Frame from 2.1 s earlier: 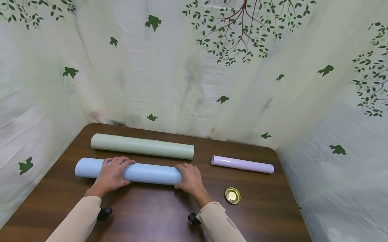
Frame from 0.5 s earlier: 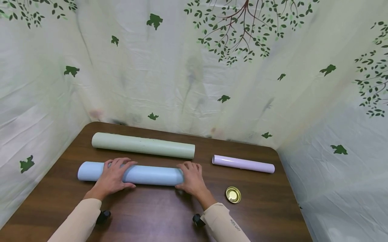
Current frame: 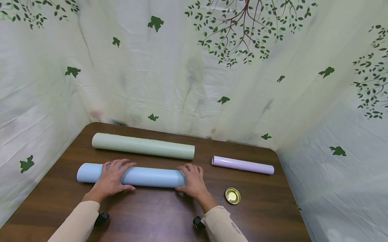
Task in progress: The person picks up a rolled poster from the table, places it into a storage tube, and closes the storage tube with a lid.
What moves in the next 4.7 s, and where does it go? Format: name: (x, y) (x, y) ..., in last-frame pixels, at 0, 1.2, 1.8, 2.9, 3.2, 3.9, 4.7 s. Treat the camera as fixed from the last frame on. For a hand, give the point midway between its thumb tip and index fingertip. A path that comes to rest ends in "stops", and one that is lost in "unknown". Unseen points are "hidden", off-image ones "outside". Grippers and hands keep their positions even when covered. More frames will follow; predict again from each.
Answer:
left hand: (130, 175) (136, 153) (137, 144) (134, 144) (133, 146) stops
right hand: (171, 177) (190, 168) (229, 163) (245, 167) stops

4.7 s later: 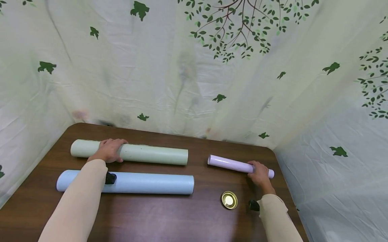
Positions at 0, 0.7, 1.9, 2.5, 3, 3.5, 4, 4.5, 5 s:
pale green storage tube: (130, 153) (130, 153) (124, 146) (121, 151) (122, 153) (123, 156) (125, 155) (127, 155) (129, 156)
rolled lavender poster: (241, 167) (242, 164) (242, 162) (241, 163) (238, 163) (237, 165) (235, 167) (234, 168) (230, 169)
left hand: (120, 152) (121, 152) (115, 147) (110, 151) (110, 154) (110, 156) (112, 155) (115, 155) (116, 156)
right hand: (243, 169) (244, 165) (245, 163) (245, 165) (242, 165) (240, 167) (238, 169) (235, 170) (232, 171)

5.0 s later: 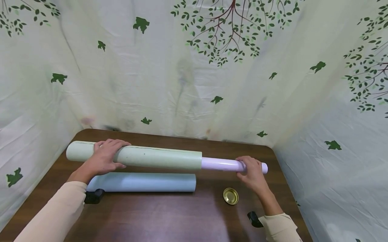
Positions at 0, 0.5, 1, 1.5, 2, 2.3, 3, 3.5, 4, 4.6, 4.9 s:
rolled lavender poster: (228, 165) (221, 164) (216, 164) (209, 164) (206, 164) stops
right hand: (231, 167) (225, 165) (220, 167) (212, 166) (206, 166) (204, 166) (198, 166) (197, 166) (200, 166) (220, 163) (223, 165)

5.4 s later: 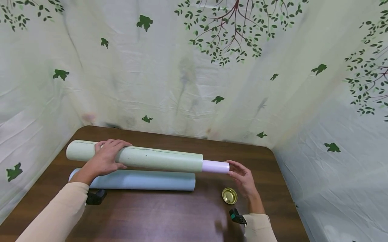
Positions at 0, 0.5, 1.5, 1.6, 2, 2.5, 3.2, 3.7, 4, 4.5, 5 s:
right hand: (223, 167) (223, 167) (219, 166) (218, 166) (215, 166) (209, 165) (204, 165) (199, 166) (197, 166) (198, 166) (209, 169)

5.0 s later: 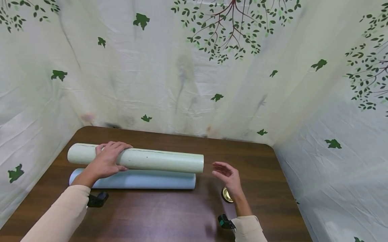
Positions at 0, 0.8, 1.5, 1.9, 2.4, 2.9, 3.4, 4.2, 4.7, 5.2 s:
gold metal lid: (228, 195) (228, 195) (230, 193) (230, 193) (231, 192) (231, 191) (231, 189) (226, 181) (221, 177) (218, 171)
right hand: (208, 168) (225, 183) (223, 192) (222, 192) (223, 191) (224, 192) (224, 188) (219, 181) (215, 176) (211, 171)

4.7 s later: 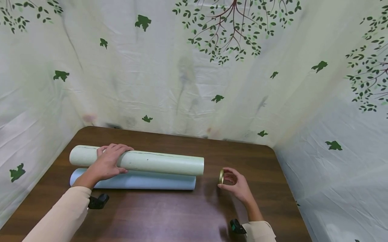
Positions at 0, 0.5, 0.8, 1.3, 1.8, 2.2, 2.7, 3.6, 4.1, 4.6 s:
gold metal lid: (221, 177) (218, 172) (214, 169) (209, 168) (206, 167) (206, 168) (204, 169) (207, 170) stops
right hand: (215, 177) (211, 172) (208, 170) (202, 169) (200, 168) (199, 169) (198, 170) (200, 171) stops

